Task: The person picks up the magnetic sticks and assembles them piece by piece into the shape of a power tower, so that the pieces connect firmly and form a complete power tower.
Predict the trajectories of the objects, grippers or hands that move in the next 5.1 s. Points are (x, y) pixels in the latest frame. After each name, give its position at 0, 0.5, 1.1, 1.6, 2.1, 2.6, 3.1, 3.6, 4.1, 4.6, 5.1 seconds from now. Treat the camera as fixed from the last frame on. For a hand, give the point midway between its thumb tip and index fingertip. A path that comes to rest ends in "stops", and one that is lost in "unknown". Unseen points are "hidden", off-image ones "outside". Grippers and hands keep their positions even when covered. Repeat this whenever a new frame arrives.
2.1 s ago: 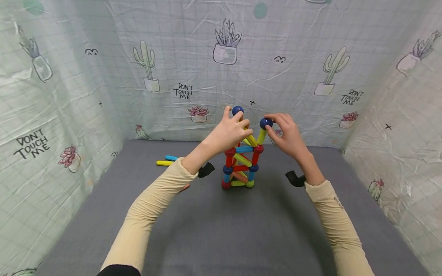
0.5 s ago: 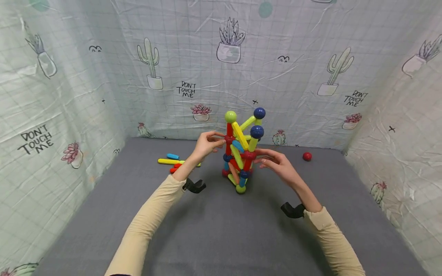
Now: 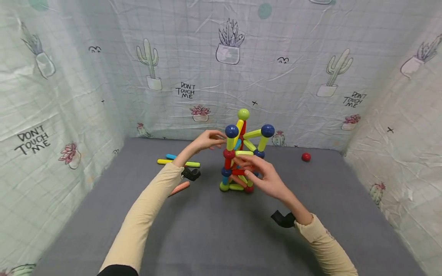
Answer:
long lime green magnetic stick: (189, 164) (189, 165) (188, 161) (194, 141) (256, 145) (251, 144) (248, 143) (247, 143) (241, 146) stops
short red magnetic stick: (179, 167) (179, 167) (179, 167) (179, 167) (179, 167) (179, 167) (179, 167) (179, 167) (180, 166) (181, 165) (216, 124)
left hand: (222, 140) (196, 166) (191, 160) (196, 141) (251, 139) (250, 142) (238, 132) (228, 153) (191, 160) (181, 167) (216, 127)
right hand: (241, 164) (273, 125) (264, 130) (264, 130) (266, 131) (266, 131) (267, 133) (262, 154) (266, 156) (268, 135) (266, 137)

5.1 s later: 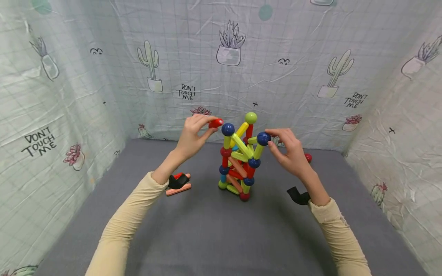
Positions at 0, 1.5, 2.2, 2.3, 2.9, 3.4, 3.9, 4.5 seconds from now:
long lime green magnetic stick: (242, 146) (242, 146) (240, 149) (241, 149) (230, 146) hidden hidden hidden
short red magnetic stick: (215, 123) (242, 138) (242, 136) (242, 136) (232, 126) stops
short red magnetic stick: (178, 176) (178, 176) (178, 176) (178, 176) (178, 176) (178, 176) (173, 180) (177, 156)
left hand: (216, 127) (243, 136) (222, 152) (221, 152) (226, 138) (185, 155) (176, 174) (179, 158)
right hand: (266, 138) (261, 143) (254, 135) (253, 137) (264, 151) (270, 140) (263, 136) (261, 137)

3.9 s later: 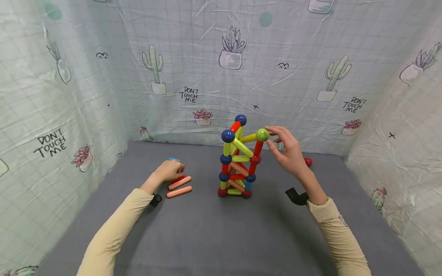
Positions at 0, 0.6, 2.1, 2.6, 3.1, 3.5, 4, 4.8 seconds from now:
long lime green magnetic stick: hidden hidden (231, 147) (239, 142) (249, 137) (249, 137) hidden hidden
short red magnetic stick: (235, 127) (235, 127) (235, 126) (248, 123) stops
short red magnetic stick: (177, 179) (181, 156) (245, 135) (235, 127) stops
short blue magnetic stick: (174, 159) (174, 159) (174, 159) (174, 159) (175, 156) (176, 154) (249, 128) (248, 132)
left hand: (180, 174) (183, 158) (223, 158) (227, 139) (190, 151) (175, 152) (245, 131) (246, 133)
right hand: (266, 135) (264, 136) (261, 155) (241, 169) (262, 147) (264, 134) stops

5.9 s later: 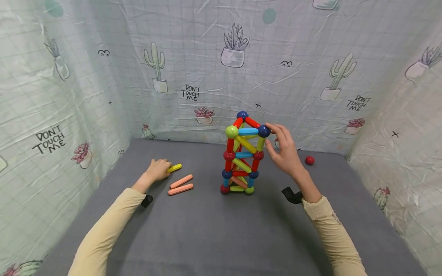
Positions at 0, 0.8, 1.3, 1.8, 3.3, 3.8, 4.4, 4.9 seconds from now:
long yellow magnetic stick: (171, 169) (239, 97) stops
long peach magnetic stick: (182, 181) (182, 181) (182, 181) (181, 179) (231, 112) stops
long peach magnetic stick: (180, 189) (180, 189) (180, 189) (180, 189) (184, 188) (207, 157) (268, 110) (268, 111)
left hand: (170, 169) (238, 98) (232, 105) (182, 178) (183, 193) (209, 161) (271, 106) (259, 96)

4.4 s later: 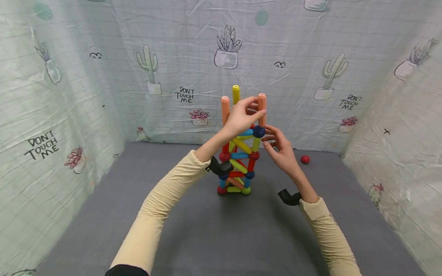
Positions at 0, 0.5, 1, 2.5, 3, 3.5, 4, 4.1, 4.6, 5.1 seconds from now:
long peach magnetic stick: (225, 112) (224, 112) (222, 112) (235, 112) (234, 112) (235, 111) (236, 112) stops
long peach magnetic stick: (262, 110) (262, 111) (262, 111) (262, 111) (262, 111) (262, 111) (252, 112) (252, 112) (253, 112) hidden
red magnetic ball: (305, 159) (305, 159) (305, 159) (304, 162) (285, 93) (242, 90) (245, 91) (247, 91) stops
left hand: (265, 107) (252, 96) (216, 97) (234, 110) (234, 110) (235, 109) (238, 106) (238, 106) (229, 95) unknown
right hand: (263, 134) (264, 136) (266, 125) (301, 162) (280, 95) (245, 88) (253, 109) stops

